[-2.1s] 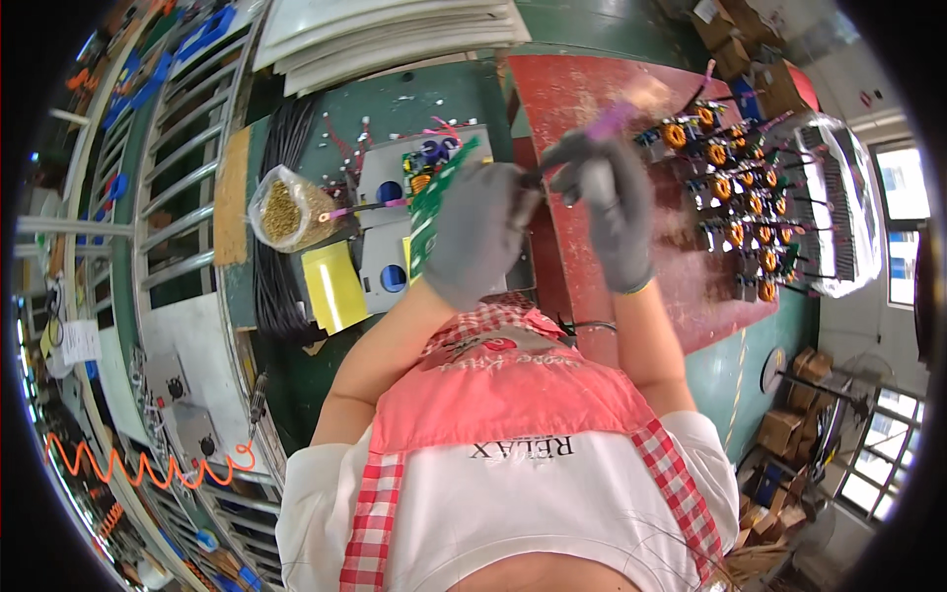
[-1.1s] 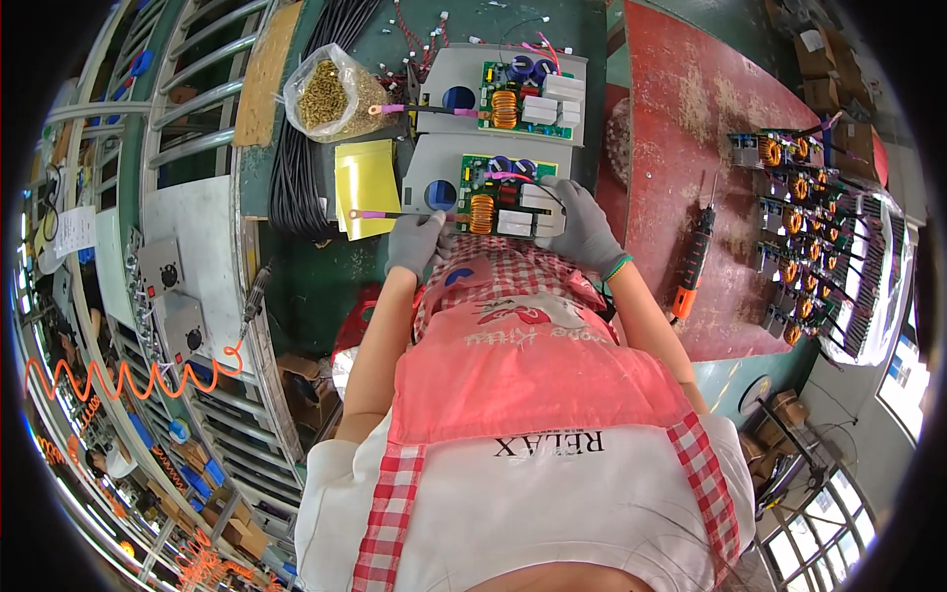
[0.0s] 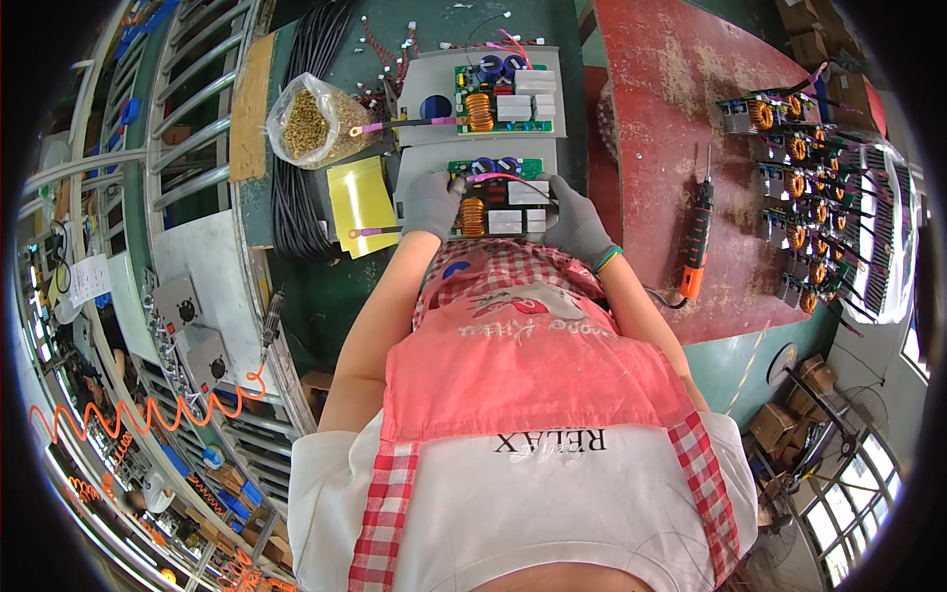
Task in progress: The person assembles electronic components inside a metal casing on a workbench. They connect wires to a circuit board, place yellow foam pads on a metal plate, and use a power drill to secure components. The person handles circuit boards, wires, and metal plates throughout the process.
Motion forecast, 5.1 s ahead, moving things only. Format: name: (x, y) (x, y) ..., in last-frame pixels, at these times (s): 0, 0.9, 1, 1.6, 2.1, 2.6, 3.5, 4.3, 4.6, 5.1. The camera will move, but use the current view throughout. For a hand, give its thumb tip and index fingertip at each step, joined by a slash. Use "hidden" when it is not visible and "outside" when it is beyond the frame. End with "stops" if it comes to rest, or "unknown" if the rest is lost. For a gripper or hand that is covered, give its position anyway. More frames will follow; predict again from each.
orange and black electric screwdriver: (697, 241) (708, 232) (710, 242) (791, 491) (343, 378) (331, 322) (421, 106) (418, 151) (387, 110) (445, 384)
handful of brass screws: hidden hidden hidden (301, 137) (366, 237) hidden hidden hidden hidden (450, 232)
left hand: (464, 180)/(446, 183) (339, 134)/(338, 118) (343, 128)/(341, 114) (295, 119)/(301, 125) (365, 194)/(382, 200) (375, 177)/(391, 173) (442, 178)/(446, 178) (470, 186)/(456, 178) (458, 174)/(459, 170) (447, 195)/(465, 201)
right hand: (528, 231)/(540, 179) (717, 247)/(710, 236) (727, 260)/(721, 242) (774, 566)/(807, 551) (474, 374)/(540, 297) (480, 274)/(530, 168) (477, 105)/(507, 64) (433, 166)/(422, 142) (430, 119)/(437, 83) (530, 343)/(585, 288)

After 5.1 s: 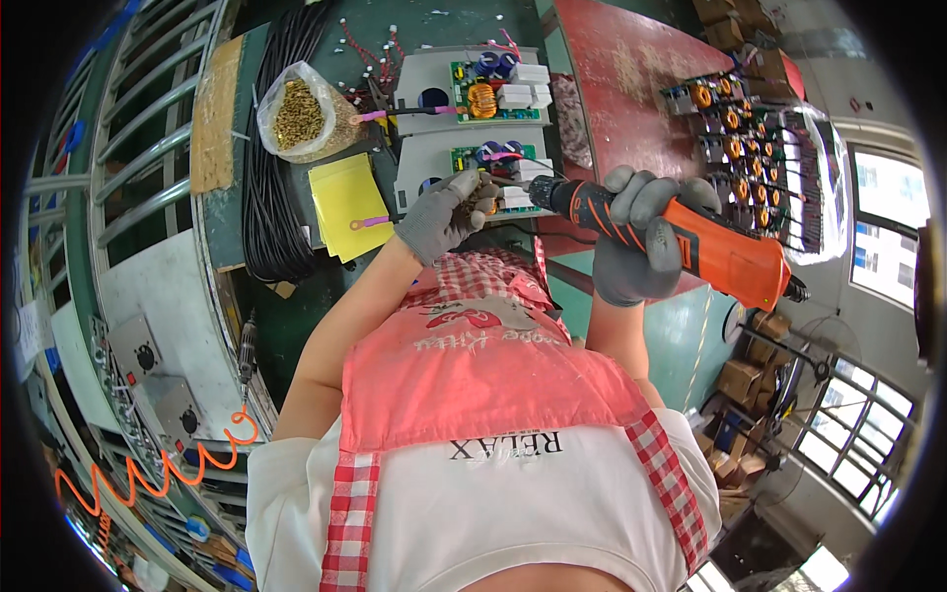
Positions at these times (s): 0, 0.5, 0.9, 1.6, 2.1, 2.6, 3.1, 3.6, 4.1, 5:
orange and black electric screwdriver: (666, 232) (683, 255) (677, 226) (642, 215) (602, 211) (664, 216) (627, 221) (606, 211) (586, 205) (532, 214)
handful of brass screws: (471, 209) hidden hidden hidden hidden (489, 252) hidden hidden hidden hidden
left hand: (468, 172)/(483, 178) (493, 192)/(499, 205) (517, 207)/(522, 219) (516, 204)/(519, 203) (525, 211)/(525, 205) (481, 228)/(495, 223) (460, 225)/(471, 229) (448, 217)/(462, 237) (447, 219)/(466, 234) (444, 213)/(452, 213)
right hand: (655, 233)/(695, 178) (670, 253)/(707, 205) (653, 222)/(675, 184) (596, 211)/(612, 185) (564, 216)/(566, 190) (636, 221)/(652, 173) (603, 228)/(612, 171) (577, 217)/(584, 157) (548, 211)/(550, 157) (476, 218)/(476, 197)

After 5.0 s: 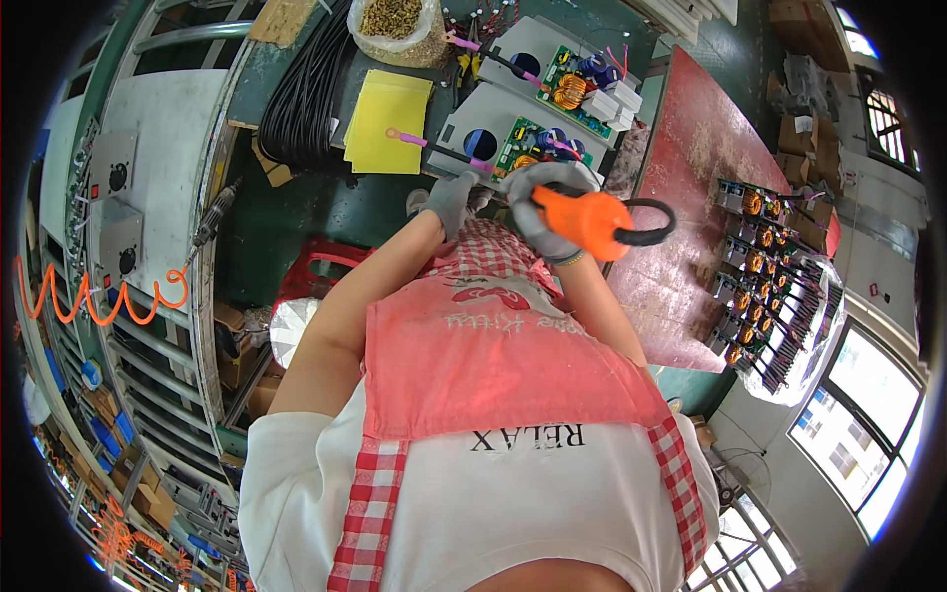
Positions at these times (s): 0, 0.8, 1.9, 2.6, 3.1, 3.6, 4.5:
orange and black electric screwdriver: (573, 215) (584, 169) (745, 273) (743, 239) (706, 214) (675, 197) (767, 161)
left hand: (473, 176)/(480, 180) (479, 171)/(484, 171) (581, 147)/(584, 166) (588, 142)/(585, 165) (552, 114)/(556, 123) (529, 117)/(533, 121) (552, 88)/(561, 96)
right hand: (516, 190)/(530, 170) (522, 168)/(542, 141) (733, 267)/(776, 247) (742, 223)/(766, 208) (689, 182)/(714, 181) (635, 169)/(657, 155) (724, 146)/(770, 115)

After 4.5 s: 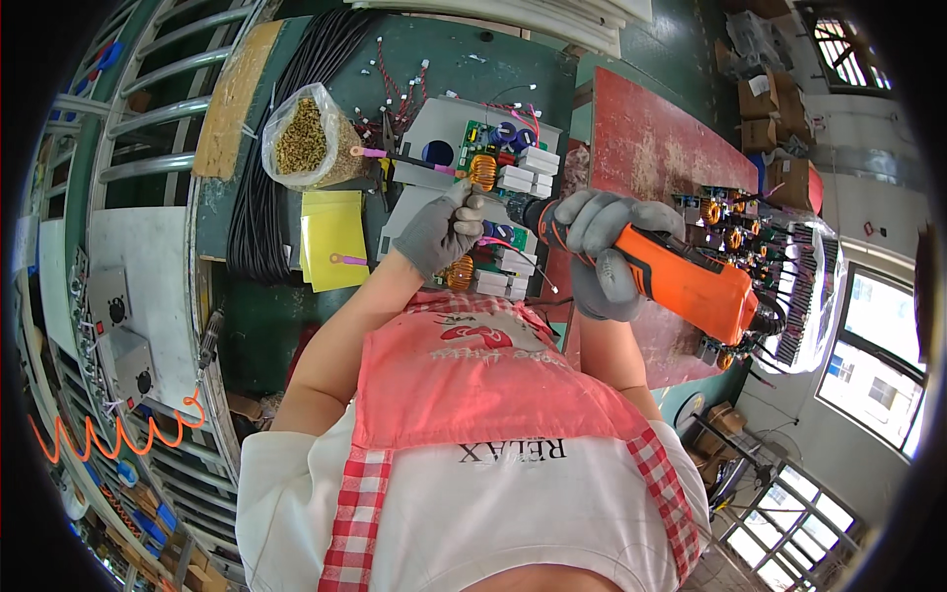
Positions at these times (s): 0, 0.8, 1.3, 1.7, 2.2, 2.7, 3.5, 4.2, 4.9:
orange and black electric screwdriver: (648, 263) (622, 168) (573, 83) (569, 81) (526, 62) (539, 54) (681, 324) (674, 327) (639, 232)
left hand: (461, 181)/(470, 187) (456, 156)/(467, 165) (479, 136)/(460, 142) (479, 139)/(463, 142) (478, 138)/(463, 143) (473, 132)/(460, 136) (484, 171)/(495, 190) (494, 182)/(487, 215) (462, 213)/(470, 222)
right hand: (597, 256)/(648, 205) (599, 156)/(633, 111) (538, 72)/(556, 48) (534, 69)/(553, 47) (486, 76)/(489, 49) (501, 58)/(513, 42) (676, 329)/(735, 295) (662, 328)/(718, 293) (613, 208)/(641, 193)

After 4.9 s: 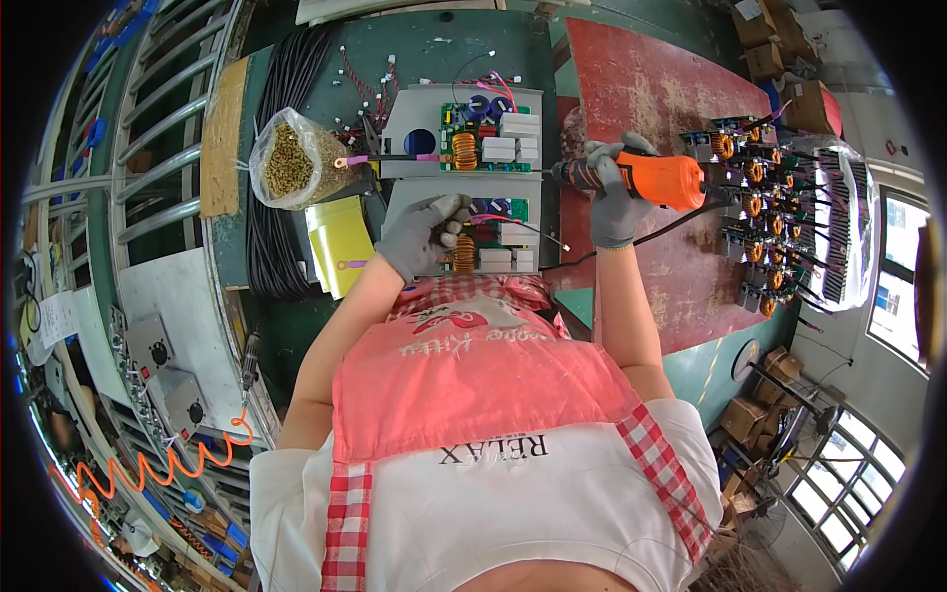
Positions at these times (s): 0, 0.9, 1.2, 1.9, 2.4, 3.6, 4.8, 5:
orange and black electric screwdriver: (636, 178) (603, 125) (608, 125) (562, 165) (520, 124) (461, 97) (550, 190) (560, 180)
left hand: (451, 196)/(462, 203) (420, 182)/(430, 194) (418, 184)/(428, 184) (423, 177)/(435, 182) (434, 183)/(447, 190) (414, 193)/(422, 195) (410, 177)/(418, 186) (413, 169)/(425, 181)
right hand: (601, 158)/(630, 135) (557, 149)/(556, 121) (564, 141)/(566, 113) (544, 169)/(552, 101) (490, 130)/(495, 80) (434, 130)/(426, 101) (519, 190)/(536, 127) (540, 177)/(557, 113)

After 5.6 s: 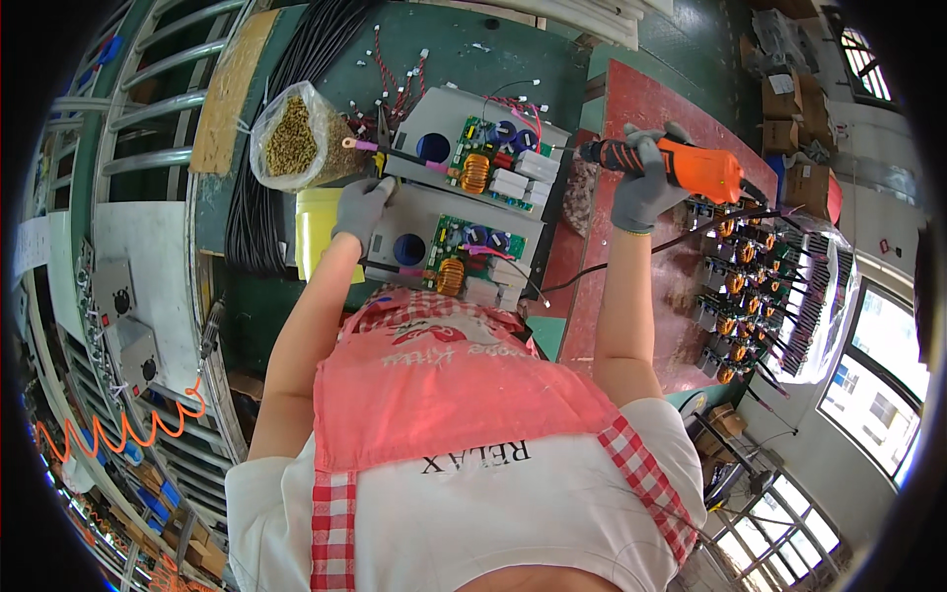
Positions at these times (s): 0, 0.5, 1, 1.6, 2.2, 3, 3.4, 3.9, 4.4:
orange and black electric screwdriver: (669, 163) (658, 146) (642, 73) (667, 129) (659, 337) (635, 296) stops
black cable with pink ring terminal: (397, 154) (397, 154) (397, 154) (397, 154) (397, 154) (391, 147) (427, 149) (419, 153) (419, 153)
left hand: (390, 177)/(395, 191) (385, 168)/(380, 179) (387, 167)/(379, 178) (392, 164)/(385, 177) (279, 157)/(293, 147) (379, 253)/(386, 250) (391, 254)/(395, 253) (391, 255)/(398, 255) (390, 247)/(396, 248)
right hand: (648, 141)/(673, 125) (606, 142)/(623, 111) (593, 73)/(611, 64) (654, 111)/(668, 102) (674, 338)/(672, 331) (383, 151)/(403, 147) (418, 135)/(421, 142) (367, 255)/(388, 248) (390, 243)/(409, 240)

